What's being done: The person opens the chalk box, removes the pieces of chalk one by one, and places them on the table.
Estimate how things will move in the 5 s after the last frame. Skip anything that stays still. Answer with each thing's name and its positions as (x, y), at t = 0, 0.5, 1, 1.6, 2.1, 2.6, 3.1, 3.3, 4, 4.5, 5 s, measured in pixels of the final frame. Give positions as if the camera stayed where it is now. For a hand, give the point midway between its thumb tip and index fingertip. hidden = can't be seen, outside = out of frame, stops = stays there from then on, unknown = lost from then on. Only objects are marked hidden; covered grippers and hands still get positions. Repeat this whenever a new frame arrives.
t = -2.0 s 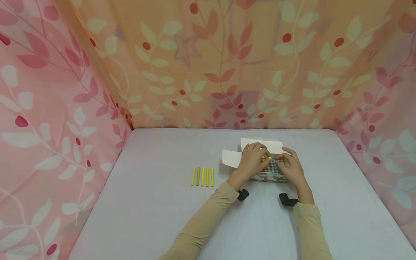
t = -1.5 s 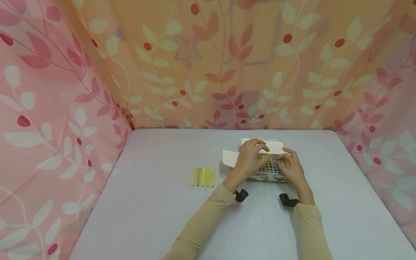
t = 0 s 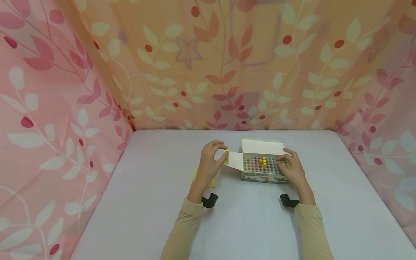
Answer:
yellow chalk stick: (227, 156) (217, 157) (205, 161) (193, 171) (190, 179) stops
left hand: (226, 152) (214, 153) (202, 157) (191, 164) (189, 170) (189, 168) (190, 168) (190, 168) (191, 168) (202, 162) (221, 158)

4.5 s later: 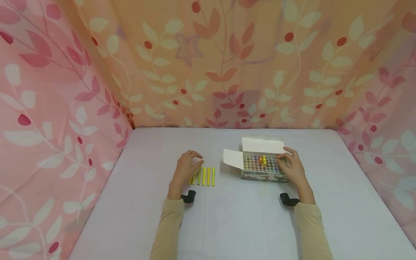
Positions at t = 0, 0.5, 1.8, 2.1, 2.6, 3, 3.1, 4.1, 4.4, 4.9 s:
yellow chalk stick: (264, 157) (264, 157) (264, 157) (264, 157) (264, 157) (264, 156) (264, 156) (262, 153) (260, 150) (248, 151)
left hand: (202, 161) (222, 156) (261, 156) (264, 155) (265, 156) (266, 156) (266, 156) (263, 148) (260, 146) (248, 145)

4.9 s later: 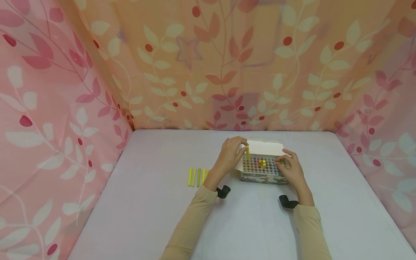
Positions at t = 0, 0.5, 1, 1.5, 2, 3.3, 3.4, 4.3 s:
yellow chalk stick: (248, 153) (233, 155) (219, 156) (206, 156) (197, 161) (186, 175) stops
left hand: (248, 147) (232, 150) (215, 151) (203, 151) (194, 156) (185, 166) stops

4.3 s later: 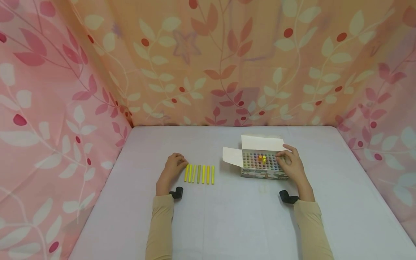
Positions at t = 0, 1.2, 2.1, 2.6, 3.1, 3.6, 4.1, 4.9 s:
left hand: (186, 164) (189, 161) (218, 151) (234, 150) (249, 154) (262, 157) (264, 158) (266, 153)

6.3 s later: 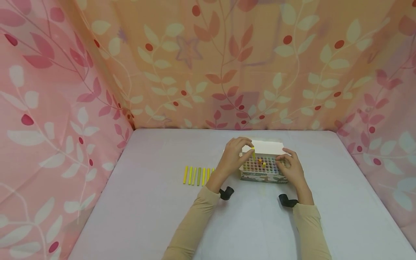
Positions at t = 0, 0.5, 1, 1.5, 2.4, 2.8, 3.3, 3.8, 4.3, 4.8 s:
yellow chalk stick: (254, 155) (242, 155) (231, 155) (220, 156) (193, 154) (183, 162) (179, 173) stops
left hand: (253, 149) (242, 150) (229, 150) (216, 152) (189, 150) (180, 155) (177, 164) (180, 165) stops

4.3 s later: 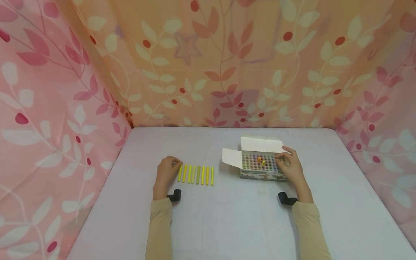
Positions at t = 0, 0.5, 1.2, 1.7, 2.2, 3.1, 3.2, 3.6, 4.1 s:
left hand: (179, 164) (180, 165) (180, 165) (179, 165) (180, 164) (201, 154) (206, 154) (225, 153) (243, 156)

